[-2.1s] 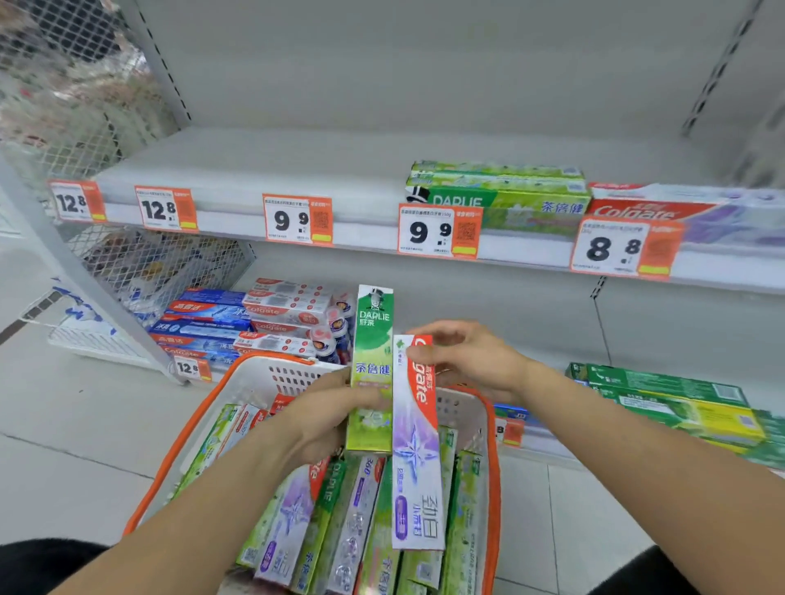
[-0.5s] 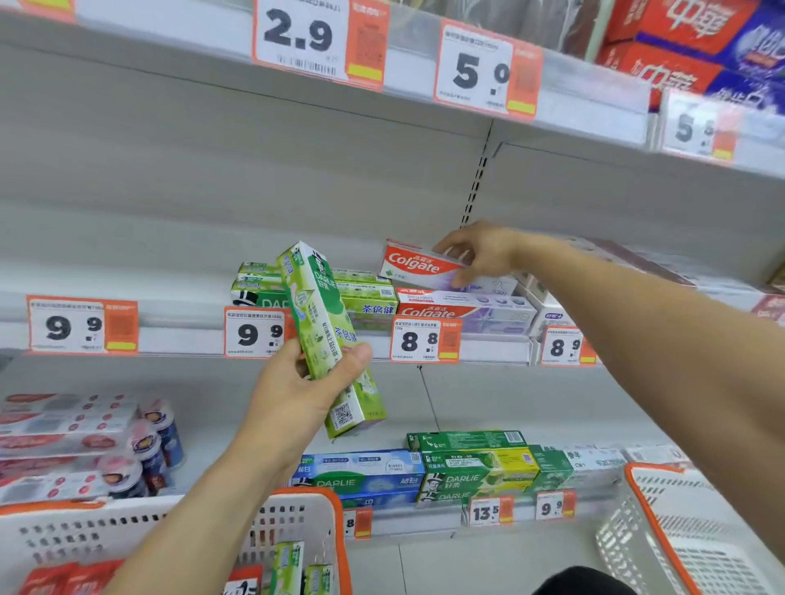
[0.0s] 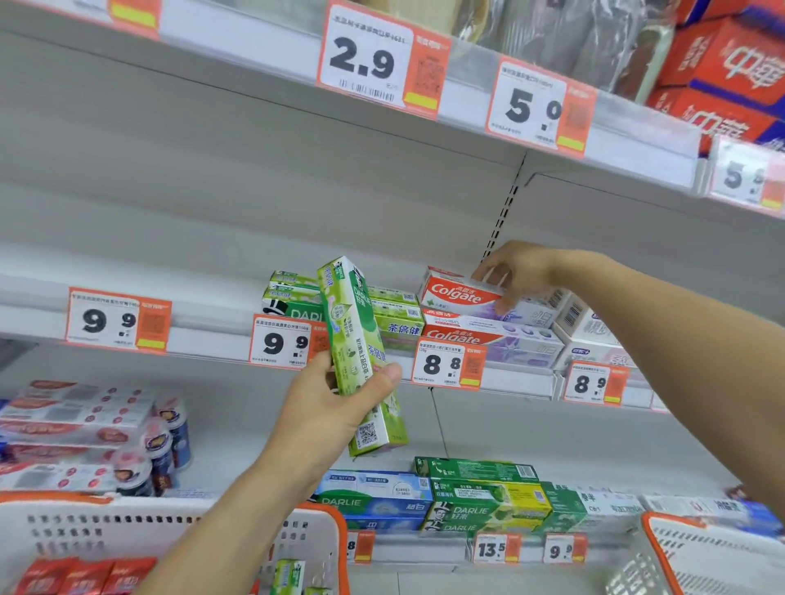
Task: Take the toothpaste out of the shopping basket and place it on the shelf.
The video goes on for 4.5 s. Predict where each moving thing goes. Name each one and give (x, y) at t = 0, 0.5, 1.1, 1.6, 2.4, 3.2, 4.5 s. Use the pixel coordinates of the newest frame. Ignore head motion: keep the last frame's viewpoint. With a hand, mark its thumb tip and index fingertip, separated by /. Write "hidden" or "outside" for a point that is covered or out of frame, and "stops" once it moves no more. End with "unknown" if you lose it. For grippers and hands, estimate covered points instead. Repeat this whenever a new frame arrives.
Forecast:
green Darlie toothpaste box: (362, 356) (357, 353) (361, 351) (353, 359) (300, 331) (358, 277) (351, 276)
left hand: (397, 371)/(381, 354) (391, 368)/(376, 350) (400, 375)/(374, 343) (360, 342)/(377, 343) (310, 309)/(306, 302) (317, 303)/(263, 241) (177, 502)/(178, 495)
right hand: (499, 313)/(475, 283) (499, 321)/(469, 296) (381, 338)/(377, 323) (380, 353)/(353, 350) (353, 372)/(331, 371) (400, 283)/(390, 264) (229, 535)/(228, 519)

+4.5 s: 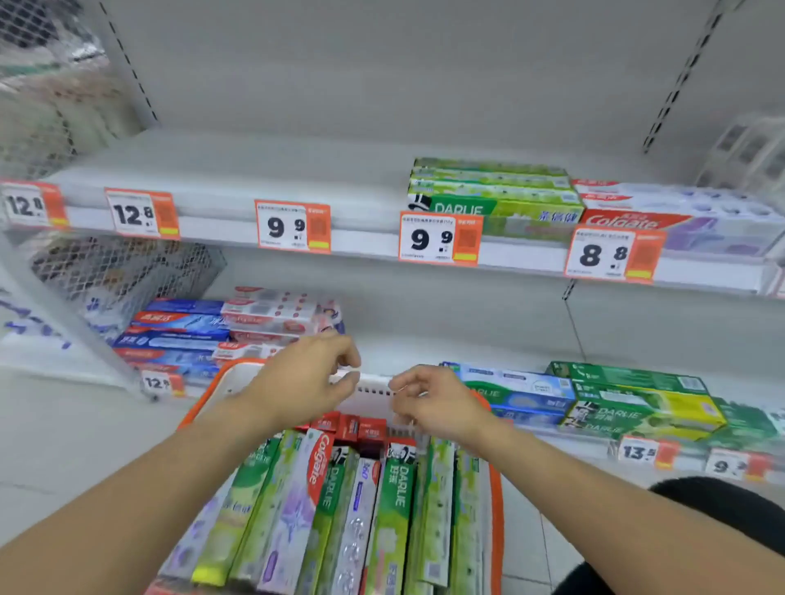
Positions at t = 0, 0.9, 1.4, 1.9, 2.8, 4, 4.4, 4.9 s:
green Darlie toothpaste box: (435, 509) (418, 536) (421, 546) (377, 510) (369, 451) (370, 414) (388, 330) (405, 291)
green Darlie toothpaste box: (466, 521) (466, 521) (466, 521) (465, 571) (428, 402) (427, 412) (459, 293) (482, 114)
left hand: (356, 374)/(356, 368) (405, 539)/(385, 506) (430, 535)/(409, 516) (377, 498)/(356, 489) (365, 419)/(374, 426) (402, 375)/(383, 361) (420, 285)/(398, 296) (396, 233)/(400, 272)
right hand: (396, 403)/(393, 392) (418, 504)/(417, 446) (422, 471)/(417, 437) (429, 491)/(456, 478) (439, 366)/(444, 365) (419, 378)/(405, 373) (475, 315)/(465, 280) (506, 134)/(498, 90)

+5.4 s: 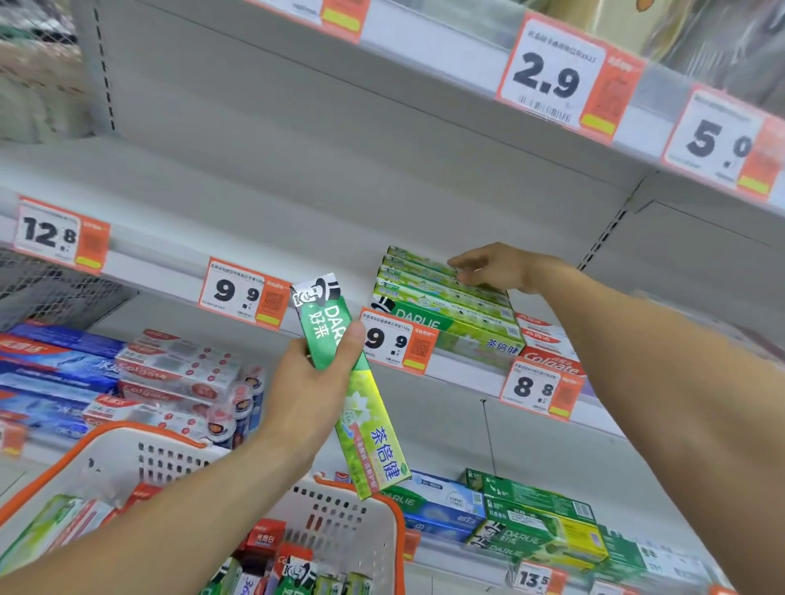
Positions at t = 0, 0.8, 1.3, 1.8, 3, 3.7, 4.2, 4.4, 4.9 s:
green Darlie toothpaste box: (351, 384) (386, 364) (464, 226) (446, 253) (441, 257) stops
purple and white Colgate toothpaste box: outside outside outside outside outside outside outside outside (45, 585)
left hand: (355, 319)/(351, 349) (401, 324)/(384, 317) (397, 334)/(377, 280) (388, 334)/(380, 282) (377, 336)/(381, 304) outside outside outside outside
right hand: (456, 277)/(448, 263) (407, 399)/(405, 356) (481, 241)/(487, 209) (459, 266)/(456, 244) (422, 277)/(420, 271) outside/(225, 585) (196, 582)/(215, 578) (187, 585)/(196, 570) outside

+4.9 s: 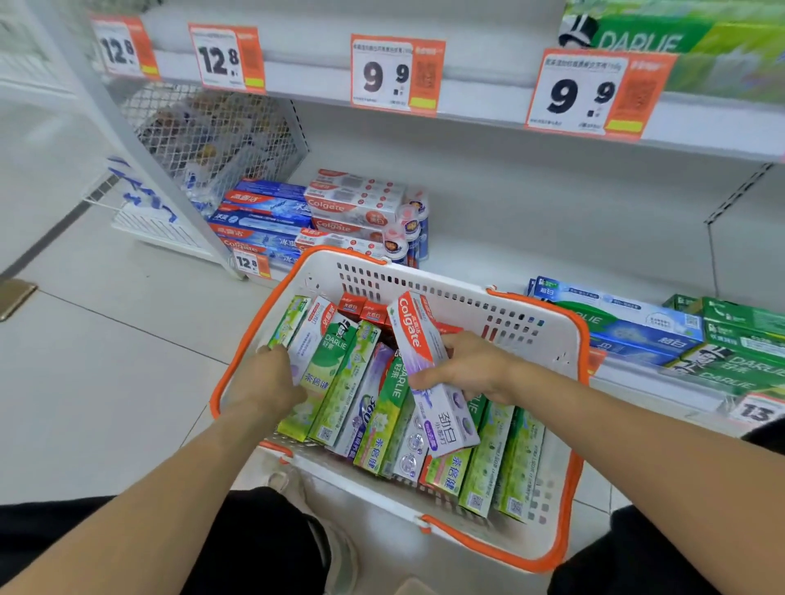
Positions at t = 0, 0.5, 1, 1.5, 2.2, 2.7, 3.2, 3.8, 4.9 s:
purple and white Colgate toothpaste box: (433, 374) (455, 345) (552, 344) (684, 291) outside outside outside outside outside
purple and white Colgate toothpaste box: (304, 343) (384, 334) (502, 330) (627, 262) (679, 178) (723, 150) (696, 138) (704, 126) outside
left hand: (300, 390)/(282, 372) (392, 319)/(397, 332) (515, 339)/(502, 313) (671, 274)/(627, 231) (679, 181)/(678, 158) (773, 147)/(724, 137) (753, 135)/(684, 138) (769, 118)/(676, 114) (766, 90)/(709, 44)
right hand: (410, 387)/(413, 368) (431, 351)/(430, 333) (524, 344)/(513, 315) (679, 302)/(642, 249) outside outside outside outside outside

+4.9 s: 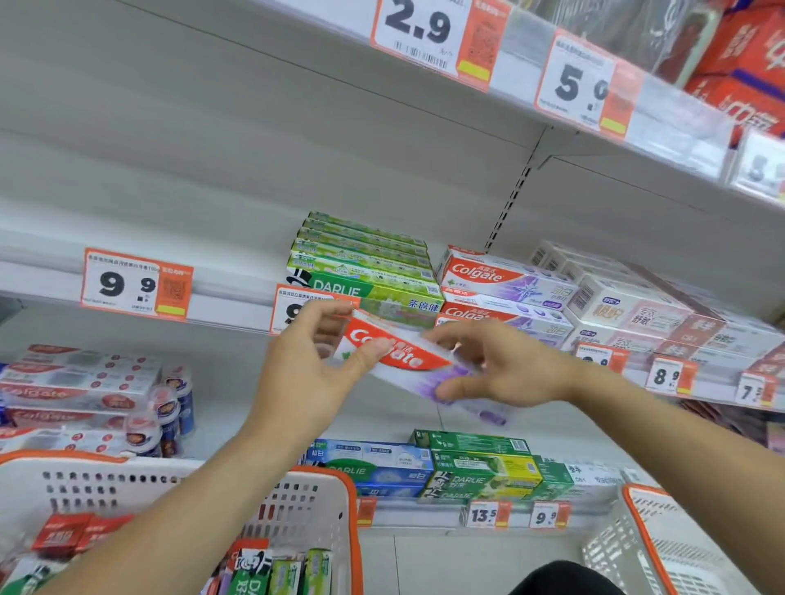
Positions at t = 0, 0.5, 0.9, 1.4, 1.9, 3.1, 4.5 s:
purple and white Colgate toothpaste box: (423, 366) (495, 288) stops
green Darlie toothpaste box: outside outside outside outside outside outside (218, 528)
left hand: (389, 345)/(363, 310) (468, 302)/(433, 244) (465, 302)/(451, 278) (470, 299)/(447, 251) (222, 554)/(209, 541) outside (198, 536)/(200, 492)
right hand: (436, 396)/(417, 352) (523, 300)/(506, 264) (520, 314)/(507, 261) (524, 317)/(513, 262) (303, 518)/(296, 480) outside/(235, 589) (229, 548)/(209, 494)

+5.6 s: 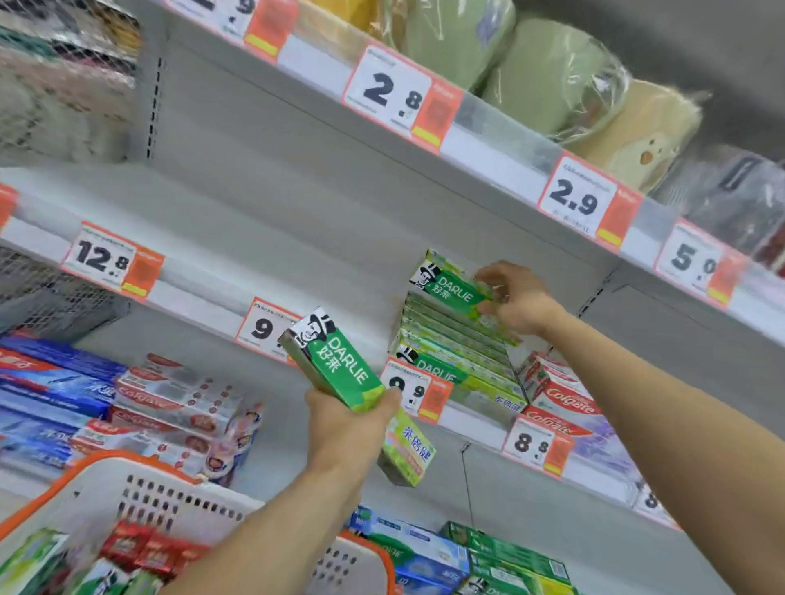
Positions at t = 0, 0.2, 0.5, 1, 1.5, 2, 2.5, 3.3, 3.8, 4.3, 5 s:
green Darlie toothpaste box: (358, 396) (390, 395) (394, 383) (401, 387) (410, 375) (459, 326) (458, 313) (455, 311) (473, 324) hidden hidden
left hand: (400, 389)/(364, 388) (422, 400)/(391, 385) (421, 392)/(397, 372) (426, 393)/(405, 373) (443, 384)/(414, 356) (457, 412)/(424, 318) (427, 407)/(406, 326) (415, 392)/(409, 333) outside outside outside
right hand: (477, 306)/(476, 277) (475, 312)/(469, 288) (470, 313)/(460, 293) (471, 312)/(462, 291) (431, 379)/(417, 365) (473, 340)/(464, 318) (465, 324)/(462, 292) (457, 315)/(455, 299) outside outside outside

